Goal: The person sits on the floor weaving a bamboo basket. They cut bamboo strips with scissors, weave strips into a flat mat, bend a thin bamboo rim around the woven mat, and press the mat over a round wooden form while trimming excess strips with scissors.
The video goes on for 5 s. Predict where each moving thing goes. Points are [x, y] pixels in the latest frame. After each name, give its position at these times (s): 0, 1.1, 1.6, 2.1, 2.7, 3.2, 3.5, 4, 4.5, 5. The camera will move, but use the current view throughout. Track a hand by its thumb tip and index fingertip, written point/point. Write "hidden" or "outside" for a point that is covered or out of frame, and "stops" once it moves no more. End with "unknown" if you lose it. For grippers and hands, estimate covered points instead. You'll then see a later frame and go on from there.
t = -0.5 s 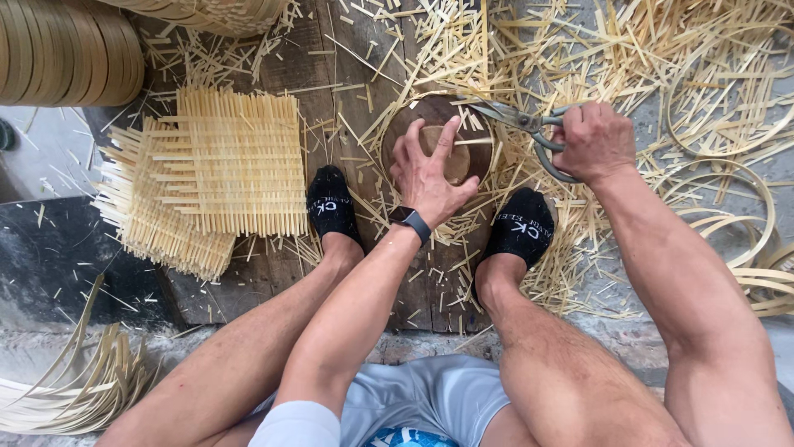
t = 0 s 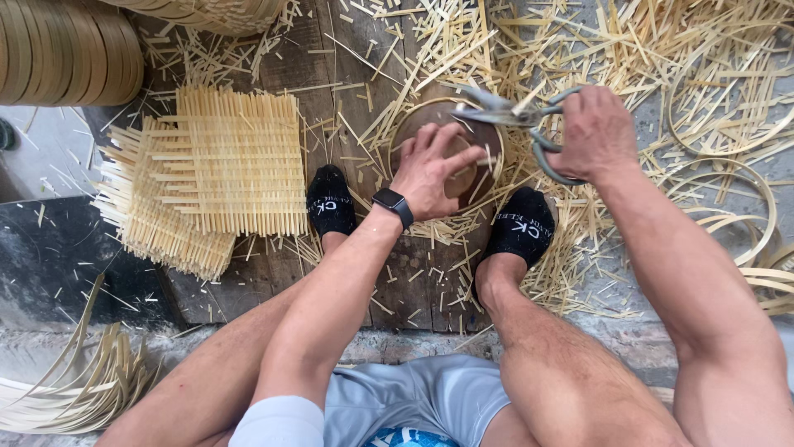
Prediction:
large metal scissors: [527, 120] [601, 98] [597, 91] stops
round wooden form: [445, 154] [449, 161] [461, 165] [461, 166] [458, 156] [491, 157] [580, 124] [589, 132] [588, 125] [589, 121]
round woven bamboo basket: [445, 155] [449, 161] [460, 165] [460, 166] [457, 155] [478, 128] [423, 140] [458, 84] hidden hidden
left hand: [450, 204]/[482, 154] [433, 99]/[424, 115] [454, 95]/[442, 108] [416, 154]/[410, 155] [423, 184]/[429, 182] [441, 145]/[444, 127] [372, 105]/[381, 118] [428, 150]/[448, 132] outside outside
right hand: [547, 138]/[578, 119] [562, 141]/[584, 118] [507, 149]/[511, 148] [510, 165]/[512, 168] [497, 179]/[497, 187] [477, 181]/[500, 141] [559, 152]/[611, 102] [556, 152]/[622, 97] [558, 145]/[624, 89] [563, 136]/[630, 82]

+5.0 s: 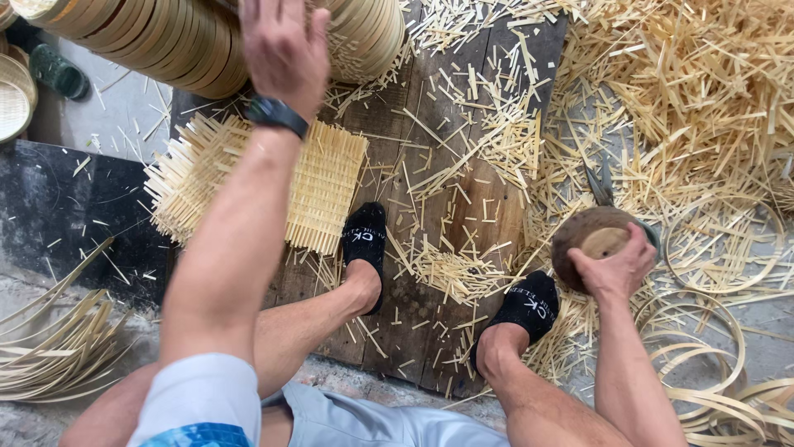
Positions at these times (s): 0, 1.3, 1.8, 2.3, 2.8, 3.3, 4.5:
round wooden form: [599, 246] [476, 217] hidden hidden hidden hidden hidden
square woven bamboo mat: [316, 186] [368, 187] [478, 216] [456, 221] [479, 233] stops
thin bamboo rim hoop: [725, 240] [725, 240] [725, 240] [725, 240] [749, 236] [573, 270] [478, 230]
left hand: [328, 11]/outside [392, 219]/[403, 185] [433, 226]/[416, 198] [411, 221]/[396, 198] [436, 199]/[417, 163] [491, 194]/[491, 222] [395, 175]/[390, 218]
right hand: [572, 251]/[634, 224] [556, 235]/[534, 233] [514, 240]/[523, 230] [547, 238]/[560, 238] [710, 272]/[707, 268] [711, 243]/[667, 276] [592, 243]/[561, 266]

